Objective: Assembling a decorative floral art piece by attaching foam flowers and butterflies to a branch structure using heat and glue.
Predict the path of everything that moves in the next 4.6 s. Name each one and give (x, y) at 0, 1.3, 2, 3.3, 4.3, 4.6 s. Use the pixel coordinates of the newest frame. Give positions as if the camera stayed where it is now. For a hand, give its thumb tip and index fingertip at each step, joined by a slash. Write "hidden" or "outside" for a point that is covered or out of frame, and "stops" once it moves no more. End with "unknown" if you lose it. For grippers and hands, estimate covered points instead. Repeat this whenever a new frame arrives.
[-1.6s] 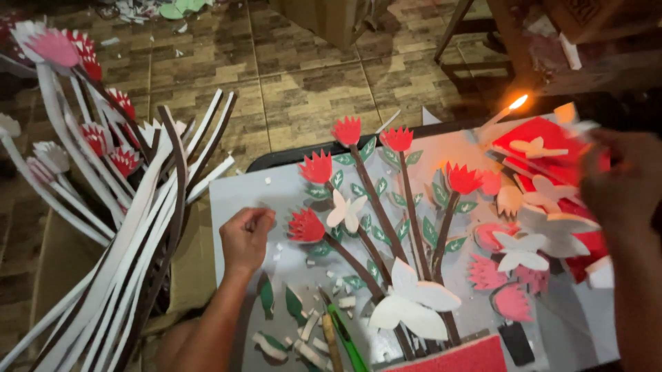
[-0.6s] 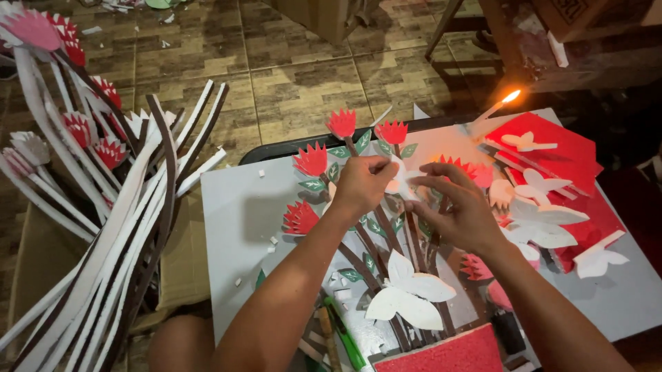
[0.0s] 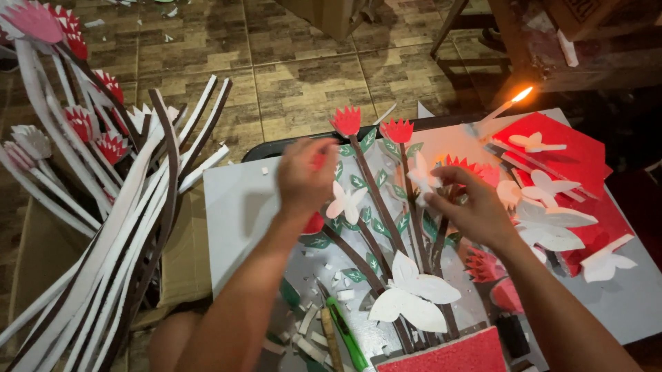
small white foam butterfly: (423, 174) (401, 164) (402, 164) (406, 171) stops
left hand: (332, 148)/(334, 144) (275, 167)/(270, 159) (277, 170)/(271, 161) stops
right hand: (429, 204)/(435, 180) (401, 188)/(416, 162) (403, 187)/(417, 158) (415, 171)/(414, 170) (418, 174)/(414, 158) (418, 171)/(416, 156)

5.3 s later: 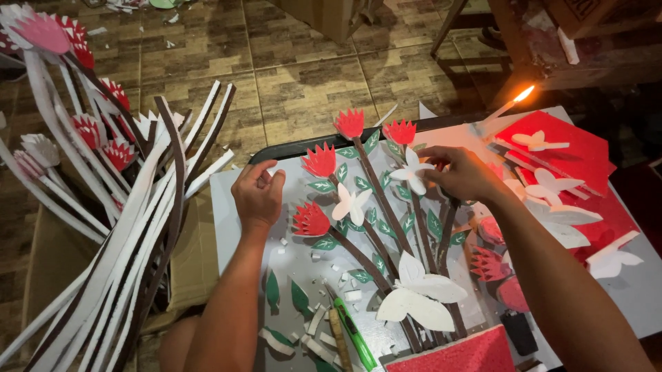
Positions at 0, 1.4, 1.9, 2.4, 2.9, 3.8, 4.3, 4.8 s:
large white foam butterfly: (420, 293) (420, 293) (420, 293) (419, 292) (417, 276) stops
right hand: (424, 173)/(417, 155) (425, 171)/(420, 151) (454, 216)/(447, 191) (438, 281)/(429, 272) (439, 269)/(431, 253) (439, 294)/(430, 254) stops

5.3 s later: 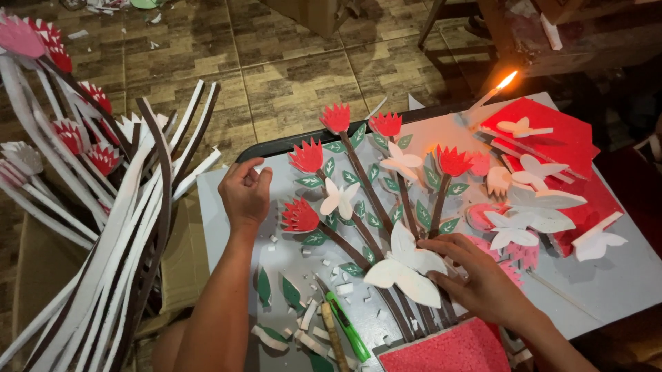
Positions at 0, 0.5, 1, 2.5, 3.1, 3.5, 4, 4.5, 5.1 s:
green craft knife: (345, 323) (345, 323) (345, 323) (345, 323) (345, 323) (343, 305) (423, 298) (510, 270) (509, 220)
left hand: (266, 170)/(266, 163) (266, 170)/(266, 163) (266, 170)/(267, 163) (266, 167)/(266, 162) (265, 161)/(266, 158) (358, 161)/(359, 145) (385, 176)/(399, 158) (389, 167)/(400, 162) (389, 173)/(397, 166)
right hand: (434, 278)/(419, 245) (430, 278)/(419, 247) (547, 261)/(555, 234) (547, 295)/(537, 300) (350, 325)/(357, 322) (344, 326)/(358, 317) (431, 324)/(432, 322) (519, 270)/(505, 275) (521, 229)/(497, 217)

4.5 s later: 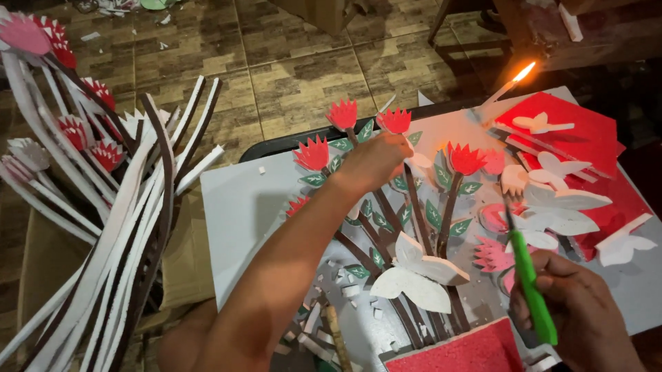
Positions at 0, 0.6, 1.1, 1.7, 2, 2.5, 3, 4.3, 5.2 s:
small white foam butterfly: (416, 158) (415, 158) (380, 142) (376, 226) (377, 228) (379, 225) (377, 223) (378, 223) (381, 218)
green craft knife: (529, 277) (526, 222) (463, 179) (435, 176) (427, 178) (420, 177) (420, 178) (416, 176) (430, 181)
left hand: (397, 166)/(408, 161) (397, 172)/(406, 164) (371, 148)/(379, 138) (392, 194)/(405, 186) (402, 198)/(412, 180) (400, 195)/(408, 173) (399, 199)/(406, 176) (400, 198)/(406, 175) (407, 191)/(408, 181)
right hand: (537, 276)/(521, 281) (539, 232)/(513, 218) (484, 195)/(470, 183) (451, 196)/(444, 175) (441, 194)/(436, 178) (437, 196)/(431, 183) (437, 201)/(429, 186) (437, 195)/(428, 183) (447, 202)/(442, 186)

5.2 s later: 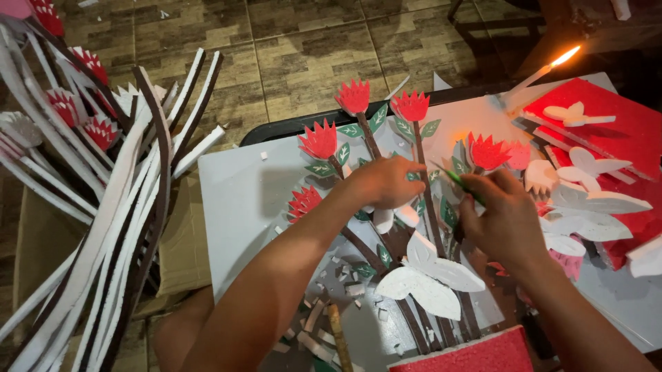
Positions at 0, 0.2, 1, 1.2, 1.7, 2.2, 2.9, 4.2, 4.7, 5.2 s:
small white foam butterfly: (394, 214) (406, 201) (417, 192) (418, 189) (416, 187) (409, 190) stops
green craft knife: (454, 178) (469, 170) (458, 168) (447, 169) (446, 167) (447, 171) (459, 171) (455, 167) (458, 165) (463, 166)
left hand: (423, 185)/(424, 173) (400, 170)/(401, 175) (428, 170)/(409, 167) (429, 165)/(416, 166) (432, 165)/(421, 171) (436, 165)/(424, 167) (438, 159)/(426, 164) (441, 157)/(439, 163) (443, 157)/(441, 160) (436, 164)/(424, 163)
right hand: (466, 198)/(461, 181) (476, 184)/(471, 173) (467, 186)/(460, 165) (463, 188)/(455, 168) (460, 184)/(454, 165) (457, 191)/(454, 169) (462, 193)/(463, 163) (464, 191)/(462, 162) (468, 192)/(464, 161) (473, 188)/(471, 164)

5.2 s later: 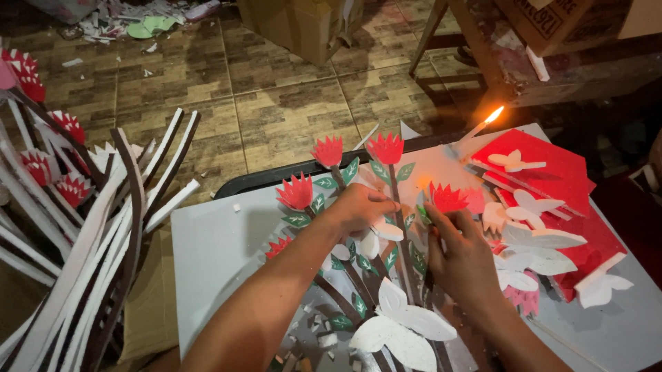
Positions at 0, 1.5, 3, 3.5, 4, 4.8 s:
small white foam butterfly: (380, 235) (374, 233) (370, 243) (376, 256) (352, 244) (311, 266)
green craft knife: (422, 211) (426, 225) hidden hidden outside outside
left hand: (399, 209)/(390, 208) (385, 205)/(386, 206) (394, 207)/(391, 212) (395, 220)/(389, 223) (367, 199)/(363, 210) (331, 250)/(312, 231)
right hand: (433, 231)/(428, 209) (412, 243)/(421, 234) unknown

